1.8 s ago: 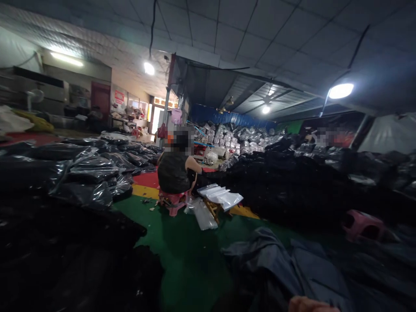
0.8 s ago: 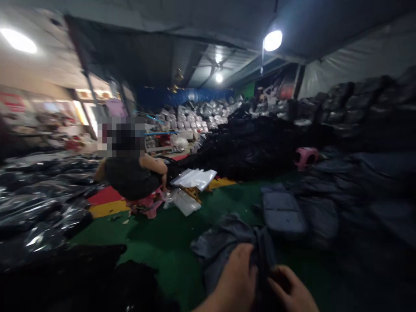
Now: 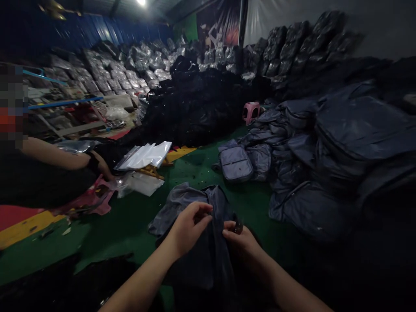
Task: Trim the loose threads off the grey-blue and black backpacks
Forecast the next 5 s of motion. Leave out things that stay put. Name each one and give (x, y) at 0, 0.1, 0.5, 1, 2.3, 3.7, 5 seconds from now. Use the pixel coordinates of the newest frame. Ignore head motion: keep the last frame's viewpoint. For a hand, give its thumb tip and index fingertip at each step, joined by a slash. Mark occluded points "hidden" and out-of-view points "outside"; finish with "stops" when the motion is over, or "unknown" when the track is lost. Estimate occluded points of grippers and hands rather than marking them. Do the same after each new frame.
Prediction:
small black thread snips: (238, 227) (238, 226) (236, 227) (219, 224) (231, 207) hidden (244, 247)
left hand: (210, 217)/(211, 210) (219, 223)/(217, 214) (218, 218)/(215, 222) (208, 221)/(209, 221) (221, 211)/(216, 200) (208, 179)/(210, 174) (219, 251)/(215, 251)
right hand: (225, 233)/(222, 228) (225, 232)/(223, 227) (221, 232)/(221, 226) (222, 227)/(220, 223) (221, 210)/(222, 210) (225, 208)/(226, 207) (233, 263)/(232, 254)

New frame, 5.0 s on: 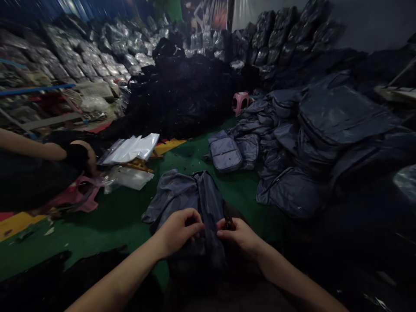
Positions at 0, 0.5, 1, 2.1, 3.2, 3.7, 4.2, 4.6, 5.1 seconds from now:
grey-blue backpack: (192, 218) (190, 218) (187, 218) (188, 226) (192, 223) (189, 219) (192, 227) (202, 205) (211, 201)
small black thread snips: (228, 222) (217, 225) (230, 224) (229, 232) (231, 229) (235, 229) (242, 243) (253, 216) (263, 219)
left hand: (204, 226)/(201, 227) (206, 218)/(203, 220) (206, 245)/(205, 236) (142, 208)/(145, 191) (140, 191)/(120, 179) (233, 274)/(234, 258) (140, 207)/(128, 200) (157, 231)/(156, 233) (212, 234)/(213, 225)
right hand: (218, 235)/(218, 229) (217, 230)/(219, 221) (220, 226)/(221, 222) (217, 237)/(222, 235) (222, 237)/(223, 231) (228, 235)/(227, 236) (227, 248)/(230, 248) (240, 219)/(244, 222) (251, 218)/(252, 220)

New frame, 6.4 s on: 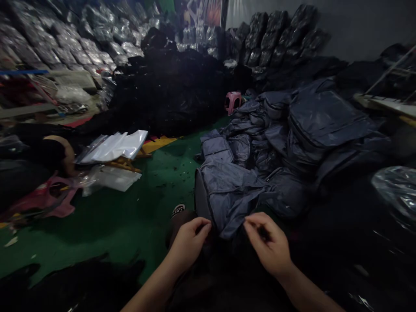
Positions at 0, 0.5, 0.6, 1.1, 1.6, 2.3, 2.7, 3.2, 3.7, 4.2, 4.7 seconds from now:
grey-blue backpack: (228, 195) (219, 192) (218, 193) (212, 193) (211, 195) (218, 201) (218, 202) (215, 201) (213, 199) (211, 202) (211, 199)
small black thread snips: (263, 233) (233, 211) (235, 205) (204, 224) (202, 207) (228, 231) (232, 233) (224, 229) (209, 234) (217, 223) (209, 219)
left hand: (211, 225)/(213, 227) (199, 226)/(200, 232) (199, 226)/(200, 232) (195, 229)/(197, 234) (184, 221)/(182, 214) (205, 236)/(202, 235) (209, 238)/(204, 233) (200, 235)/(206, 235) (195, 231)/(197, 232) (180, 218)/(180, 212) (199, 231)/(204, 225)
right hand: (248, 226)/(246, 220) (222, 211)/(223, 218) (225, 206)/(225, 213) (208, 227)/(209, 224) (199, 213)/(201, 210) (226, 236)/(222, 233) (229, 237)/(225, 234) (220, 236)/(219, 226) (208, 235)/(210, 235) (208, 232)/(209, 221) (199, 228)/(206, 231)

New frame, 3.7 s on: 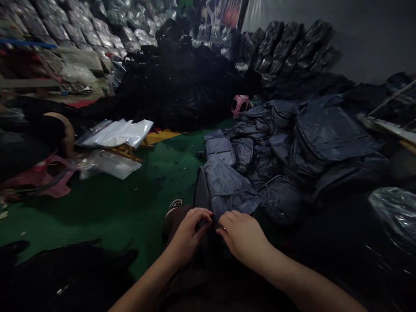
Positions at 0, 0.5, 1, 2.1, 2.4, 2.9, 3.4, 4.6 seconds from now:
small black thread snips: (222, 228) (232, 219) (225, 214) (219, 216) (216, 216) (228, 201) (232, 188) (227, 194)
left hand: (210, 224)/(211, 225) (194, 209)/(194, 204) (214, 224)/(219, 219) (199, 203)/(200, 207) (195, 199)/(196, 203) (159, 194)/(158, 190) (189, 183)/(191, 176) (213, 183)/(214, 186)
right hand: (221, 229)/(223, 229) (223, 226)/(224, 216) (216, 221)/(222, 225) (216, 221)/(213, 213) (214, 219)/(212, 216) (218, 205)/(220, 198) (222, 191)/(225, 193) (226, 197)/(225, 191)

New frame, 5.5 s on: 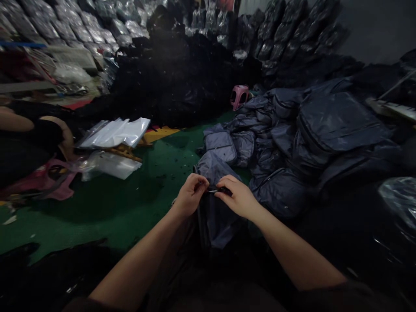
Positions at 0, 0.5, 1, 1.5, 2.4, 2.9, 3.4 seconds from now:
small black thread snips: (220, 191) (223, 190) (230, 237) (242, 241) (239, 245) (222, 241) hidden
left hand: (208, 185)/(208, 185) (201, 181)/(200, 181) (202, 231)/(203, 228) (221, 247)/(218, 246) (218, 248)/(217, 252) (215, 248)/(216, 250) (212, 250)/(213, 251)
right hand: (218, 195)/(216, 189) (220, 192)/(219, 189) (221, 245)/(219, 237) (236, 243)/(238, 246) (234, 248)/(233, 246) (226, 245)/(223, 239) (223, 249)/(222, 244)

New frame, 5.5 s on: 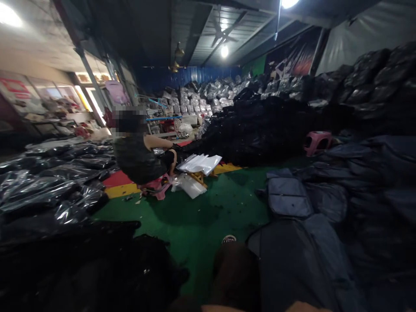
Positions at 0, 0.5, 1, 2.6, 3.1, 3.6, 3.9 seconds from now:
grey-blue backpack: hidden (312, 294) (308, 288) (308, 277) (297, 276) (298, 273) (298, 262)

